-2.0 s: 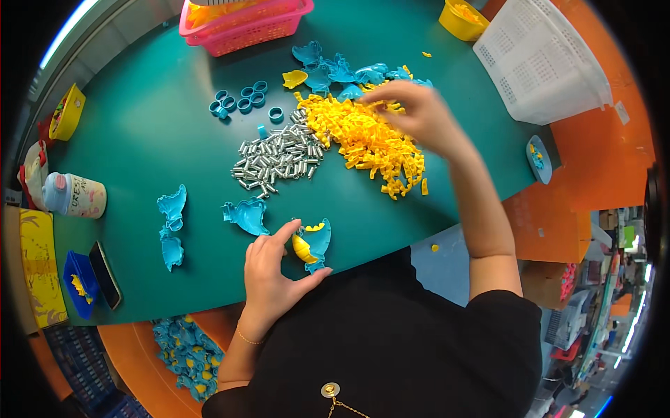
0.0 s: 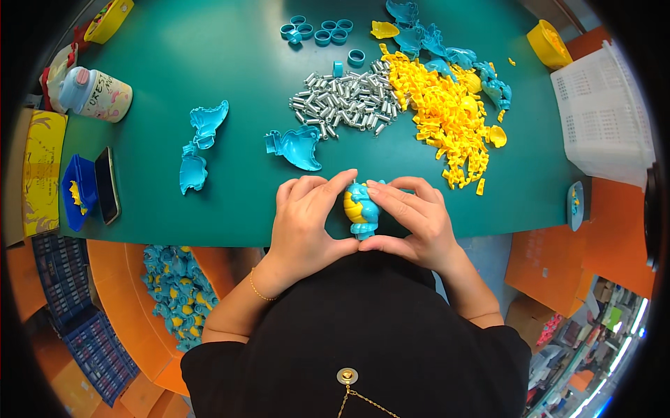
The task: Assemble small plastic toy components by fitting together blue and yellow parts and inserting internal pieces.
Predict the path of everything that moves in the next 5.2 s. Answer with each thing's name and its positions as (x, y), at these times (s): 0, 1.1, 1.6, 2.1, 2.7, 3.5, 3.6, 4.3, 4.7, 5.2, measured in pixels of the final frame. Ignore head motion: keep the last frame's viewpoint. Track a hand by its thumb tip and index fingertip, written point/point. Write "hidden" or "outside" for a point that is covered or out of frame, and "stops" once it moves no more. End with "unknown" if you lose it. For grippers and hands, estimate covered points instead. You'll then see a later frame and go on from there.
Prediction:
blue toy shell with yellow belly: (356, 211) (374, 228) (368, 223) (376, 217) (297, 196) (292, 237) (293, 240) hidden hidden hidden
blue dinosaur shell half: (366, 210) (379, 209) (369, 216) (378, 198) (303, 181) (290, 218) (291, 222) hidden hidden hidden
blue plastic ring: (338, 69) (338, 69) (338, 69) (338, 69) (338, 69) (323, 231) (322, 235) hidden hidden hidden
blue dinosaur shell half: (296, 147) (296, 147) (296, 147) (296, 147) (296, 147) (296, 147) (296, 147) (316, 175) (325, 172) (332, 172)
small silver metal pin: (251, 151) (251, 151) (251, 151) (251, 151) (251, 151) (251, 151) (251, 151) (251, 151) (244, 172) hidden
left hand: (356, 235)/(357, 172) (366, 266)/(371, 197) (363, 234)/(367, 203) (362, 248)/(357, 201) (295, 212)/(306, 167) (317, 252)/(295, 208) (313, 258)/(295, 215) (222, 274)/(208, 252) (303, 199)/(311, 181) (324, 188)/(321, 176)
right hand: (367, 250)/(372, 189) (383, 256)/(385, 195) (375, 233)/(369, 207) (381, 240)/(383, 211) (342, 74)/(345, 55) (332, 242)/(322, 215) (330, 244)/(320, 221) (362, 190)/(347, 184) (386, 135)/(384, 126) (400, 141)/(392, 125)

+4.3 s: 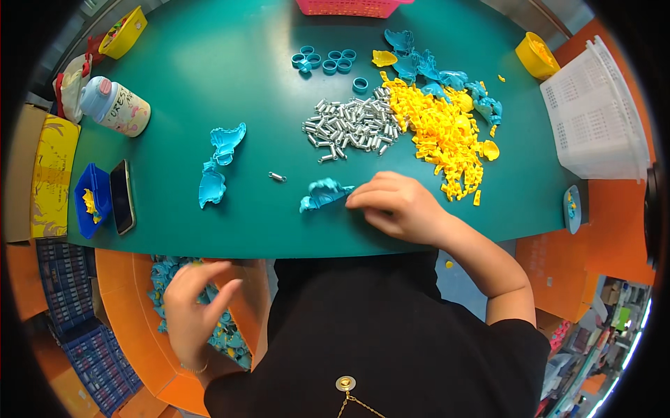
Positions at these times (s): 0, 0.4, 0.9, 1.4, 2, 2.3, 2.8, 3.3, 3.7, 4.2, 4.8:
blue dinosaur shell half: (326, 193) (334, 191) (341, 191) (370, 224) (375, 230) (372, 228) (376, 231) stops
small silver metal pin: (276, 177) (267, 189) hidden hidden hidden hidden hidden hidden hidden hidden hidden
small silver metal pin: hidden hidden (388, 153) (389, 194) (372, 210) (367, 207) (363, 205) (365, 204) stops
yellow spike strip: hidden hidden hidden hidden hidden hidden (447, 182) (386, 210) (377, 213) (377, 215) (386, 218)
left hand: (236, 287)/(223, 265) (314, 216)/(321, 200) (334, 205)/(331, 195) (360, 246)/(363, 233) (359, 254)/(368, 243) (363, 258)/(371, 241) (370, 261)/(372, 208) stops
right hand: (368, 207)/(354, 201) (388, 157)/(386, 148) (400, 160)/(393, 146) (405, 199)/(398, 187) (387, 211)/(378, 208) (375, 221)/(369, 210) (415, 177)/(420, 170) (402, 211)/(396, 208) (396, 222)/(389, 211) (402, 231)/(388, 212) (366, 86)/(362, 67)

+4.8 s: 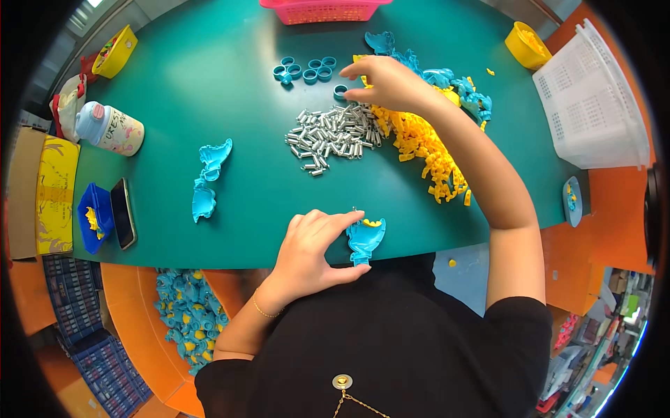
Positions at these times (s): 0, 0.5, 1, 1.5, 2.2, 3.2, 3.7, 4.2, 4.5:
blue dinosaur shell half: (364, 238) (358, 234) (358, 228) (352, 231) (359, 230) (356, 235) (348, 228) (345, 227) (345, 233)
small silver metal pin: (355, 210) (348, 206) (346, 204) (345, 202) (344, 201) (335, 202) stops
yellow spike strip: (372, 223) (365, 217) (362, 210) (362, 210) (362, 210) (358, 219) (349, 211) stops
yellow ribbed belly piece: (361, 61) (360, 62) (379, 214) (360, 229) (352, 229) (341, 238) (334, 230) stops
blue dinosaur shell half: hidden hidden (432, 78) (432, 78) (432, 78) (429, 74) (395, 147) (381, 218) (355, 232)
left hand: (359, 267)/(361, 214) (358, 262)/(354, 209) (358, 254)/(350, 200) (358, 253)/(352, 203) (360, 253)/(351, 203) (350, 264)/(345, 210) (348, 257)/(339, 204) (344, 253)/(333, 200) (343, 253)/(337, 199)
right hand: (347, 92)/(343, 73) (381, 63)/(364, 59) (388, 222)/(383, 210) (370, 245)/(366, 220) (363, 239)/(359, 218) (415, 89)/(415, 81) (421, 133)/(414, 117) (388, 248)/(382, 205) (366, 269)/(360, 214)

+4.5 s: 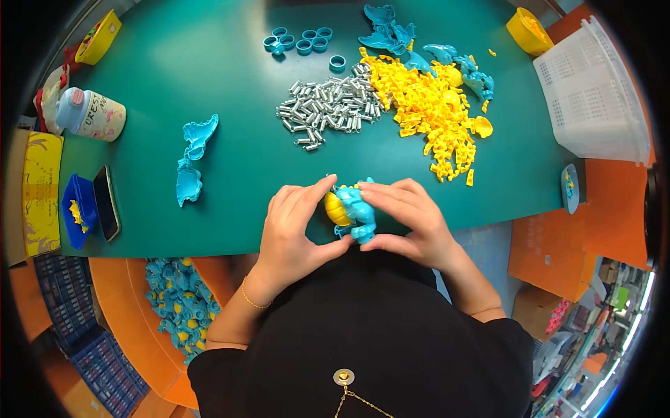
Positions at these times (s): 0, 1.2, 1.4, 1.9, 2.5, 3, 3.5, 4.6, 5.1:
blue dinosaur shell half: (343, 213) (351, 217) (362, 237) (344, 227) (355, 218) (346, 236) (283, 211) (239, 265) hidden
small silver metal pin: (330, 178) (323, 214) (322, 220) (349, 231) (372, 215) (313, 226) (246, 203) (211, 256) hidden
yellow spike strip: (349, 187) hidden hidden (332, 226) (352, 216) hidden hidden hidden hidden
yellow ribbed belly piece: (335, 209) (347, 211) (358, 229) (366, 220) (358, 222) (350, 223) (272, 199) (239, 256) hidden
blue dinosaur shell half: (358, 212) (362, 209) (364, 214) (350, 214) (360, 203) (346, 213) (280, 195) (234, 247) hidden
blue plastic ring: (337, 64) (337, 64) (337, 64) (337, 64) (337, 64) (337, 64) (343, 60) (264, 258) hidden
left hand: (341, 235)/(335, 177) (349, 243)/(338, 186) (352, 252)/(345, 193) (352, 235)/(346, 193) (348, 229)/(357, 198) (377, 257)/(352, 200) (268, 196)/(295, 183) (260, 274)/(244, 244) (199, 288)/(182, 275)
right hand: (366, 252)/(362, 193) (361, 235)/(364, 187) (360, 260)/(364, 195) (357, 237)/(353, 194) (368, 229)/(365, 196) (361, 215)/(368, 218) (340, 67)/(333, 51) (349, 215)/(341, 204) (320, 155)/(317, 150)

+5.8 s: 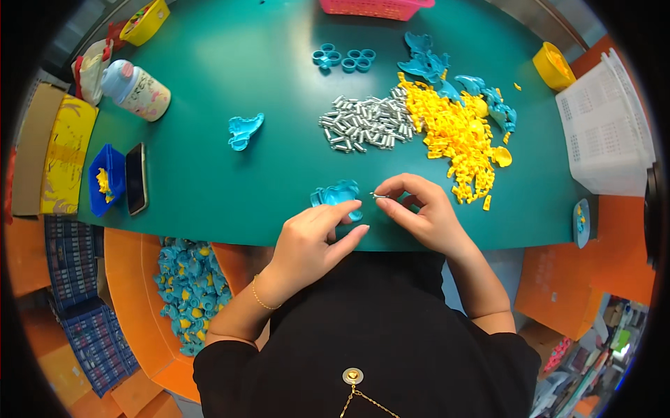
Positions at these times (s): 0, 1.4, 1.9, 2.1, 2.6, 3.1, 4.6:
blue dinosaur shell half: (339, 198) (349, 216) (354, 227) (354, 227) (354, 227) (354, 227) (368, 222)
small silver metal pin: (376, 195) (354, 197) (364, 203) (364, 203) (364, 203) (364, 203) (365, 193)
yellow spike strip: hidden hidden hidden hidden hidden (400, 77) (372, 204)
left hand: (349, 230)/(352, 208) (366, 226)/(347, 204) (264, 3)/outside (260, 15)/(257, 3) (315, 76)/(325, 71) (324, 201)/(338, 177) (371, 250)/(363, 194)
right hand: (384, 204)/(382, 194) (365, 202)/(358, 188) (393, 209)/(390, 193) (389, 210)/(387, 195) (439, 128)/(436, 123) (401, 83)/(407, 80) (399, 223)/(380, 206)

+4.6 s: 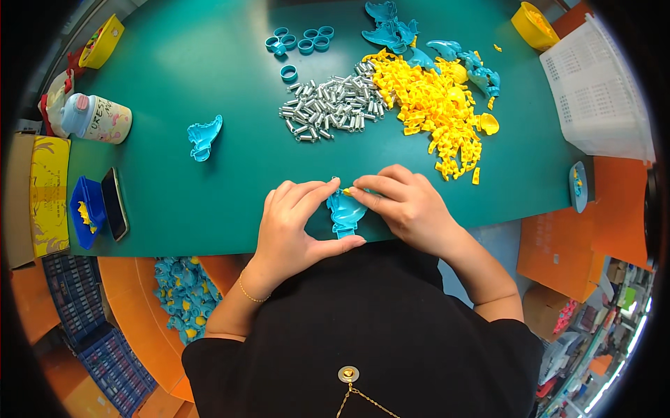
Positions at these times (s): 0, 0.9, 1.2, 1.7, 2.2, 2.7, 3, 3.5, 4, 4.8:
yellow spike strip: (349, 191) (353, 191) (351, 191) (354, 189) (356, 188) (358, 189) (363, 190) (358, 192) stops
yellow ribbed belly piece: (488, 123) (488, 124) (493, 128) (359, 202) (349, 208) (346, 211) (348, 211) (340, 214) (334, 213) (341, 212)
blue dinosaur shell half: (486, 80) (486, 80) (486, 80) (486, 80) (486, 80) (486, 80) (486, 80) (494, 86) (394, 207) (357, 212)
right hand: (380, 208)/(357, 193) (487, 139)/(488, 115) (488, 134)/(493, 116) (370, 226)/(366, 201) (363, 228)/(357, 209) (356, 227)/(351, 213) (354, 230)/(356, 208) (483, 84)/(488, 76) (396, 188)/(388, 179) (365, 251)/(357, 203)

